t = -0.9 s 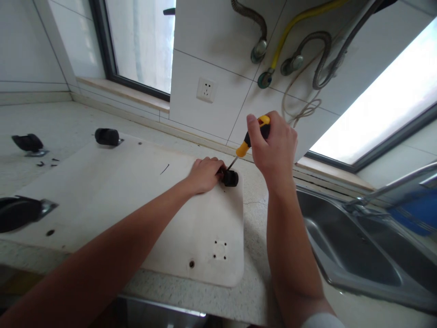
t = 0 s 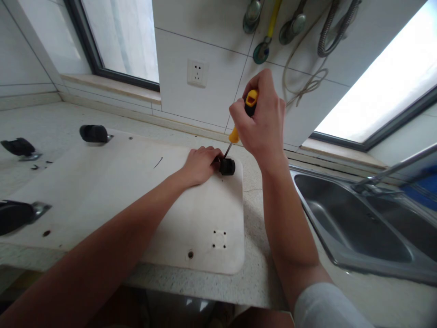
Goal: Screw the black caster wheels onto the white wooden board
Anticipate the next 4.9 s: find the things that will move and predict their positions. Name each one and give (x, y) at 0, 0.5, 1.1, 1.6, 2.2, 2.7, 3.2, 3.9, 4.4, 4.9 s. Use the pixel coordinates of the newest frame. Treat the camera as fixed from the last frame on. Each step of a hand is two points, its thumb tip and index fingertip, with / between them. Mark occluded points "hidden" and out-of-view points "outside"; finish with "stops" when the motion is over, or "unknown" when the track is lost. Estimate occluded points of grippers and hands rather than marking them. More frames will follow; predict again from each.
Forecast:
right hand: (240, 103)/(245, 98) (242, 104)/(247, 95) (240, 97)/(243, 97) (241, 96)/(241, 97) (239, 99)/(242, 100) (245, 103)/(245, 89) (230, 100)/(236, 101) (230, 96)/(232, 89) (232, 100)/(226, 91) (229, 96)/(224, 87)

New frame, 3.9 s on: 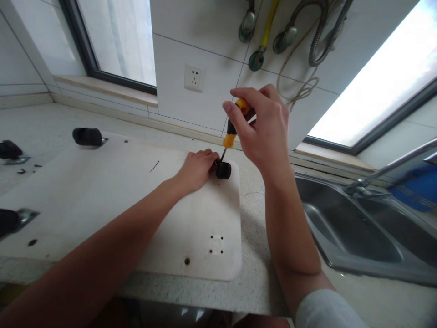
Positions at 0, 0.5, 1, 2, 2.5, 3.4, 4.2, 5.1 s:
left hand: (211, 165)/(217, 164) (211, 165)/(216, 165) (211, 165)/(217, 165) (212, 165)/(217, 165) (212, 165)/(217, 164) (213, 165)/(218, 163) (214, 165)/(218, 165) (207, 156)/(214, 154)
right hand: (227, 102)/(229, 95) (229, 105)/(223, 97) (226, 102)/(221, 93) (226, 112)/(219, 93) (230, 107)/(229, 96) (227, 113)/(227, 95) (224, 117)/(218, 87) (219, 114)/(226, 105)

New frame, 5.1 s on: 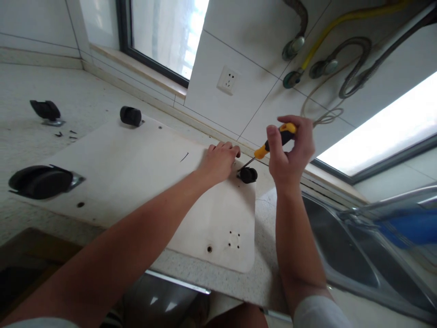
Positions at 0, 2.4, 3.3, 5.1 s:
yellow and black screwdriver: (266, 148) (323, 262) (281, 234) (262, 213)
black caster wheel: (46, 111) (46, 111) (46, 105) (212, 217)
left hand: (231, 158)/(237, 157) (75, 100)/(96, 117) (79, 115)/(39, 98) (236, 247)/(228, 227)
right hand: (270, 128)/(276, 120) (355, 257)/(348, 239) (315, 221)/(302, 215) (287, 193)/(278, 188)

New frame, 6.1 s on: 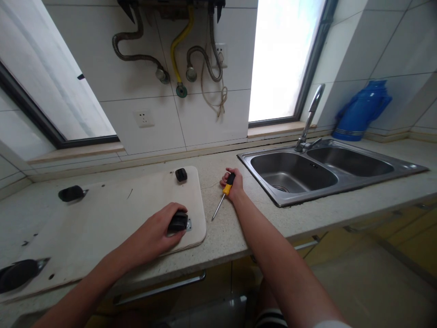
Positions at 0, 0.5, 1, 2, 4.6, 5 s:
yellow and black screwdriver: (226, 191) (226, 191) (226, 191) hidden (233, 183) (229, 182)
left hand: (184, 229)/(187, 215) (184, 228)/(187, 215) (184, 229)/(187, 217) (185, 231)/(188, 211) (194, 184)/(196, 182) (193, 186)/(194, 184)

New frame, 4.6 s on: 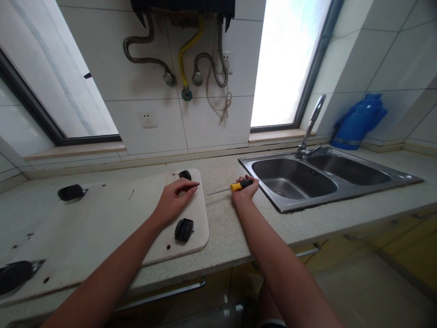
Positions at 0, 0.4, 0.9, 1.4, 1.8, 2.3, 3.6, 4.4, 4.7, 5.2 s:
yellow and black screwdriver: (234, 187) (231, 186) (227, 181) (224, 179) (221, 178) (219, 177) (210, 199) (191, 202) (187, 206) (180, 214)
small black screw: hidden (198, 190) (196, 188) (192, 185) (190, 183) (187, 180) (191, 230) hidden hidden hidden
left hand: (198, 187)/(200, 185) (197, 189)/(197, 187) (195, 189)/(197, 186) (191, 187)/(194, 185) (189, 186)/(191, 183) (186, 183)/(183, 174) (186, 234)/(183, 218) stops
right hand: (246, 168)/(242, 168) (243, 169)/(238, 170) (243, 167)/(237, 170) (239, 169)/(239, 173) (239, 165)/(235, 172) (236, 168)/(230, 173) (210, 169)/(220, 187) (171, 185)/(194, 192) (169, 191)/(173, 188) (166, 210)/(165, 198)

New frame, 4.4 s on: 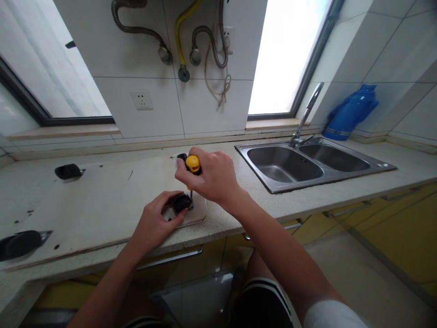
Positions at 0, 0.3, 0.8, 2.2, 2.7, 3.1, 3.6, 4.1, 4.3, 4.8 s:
yellow and black screwdriver: (193, 178) (189, 180) (183, 188) (188, 181) (184, 181) (185, 176) (183, 177) (186, 181) (188, 178) (219, 165)
right hand: (174, 161)/(195, 169) (172, 165)/(175, 164) (169, 183)/(168, 174) (171, 175)/(175, 157) (175, 176)/(177, 158) (173, 186)/(178, 167) (175, 185)/(178, 165) (166, 180)/(182, 160) (164, 173)/(195, 162) (228, 146)/(227, 160)

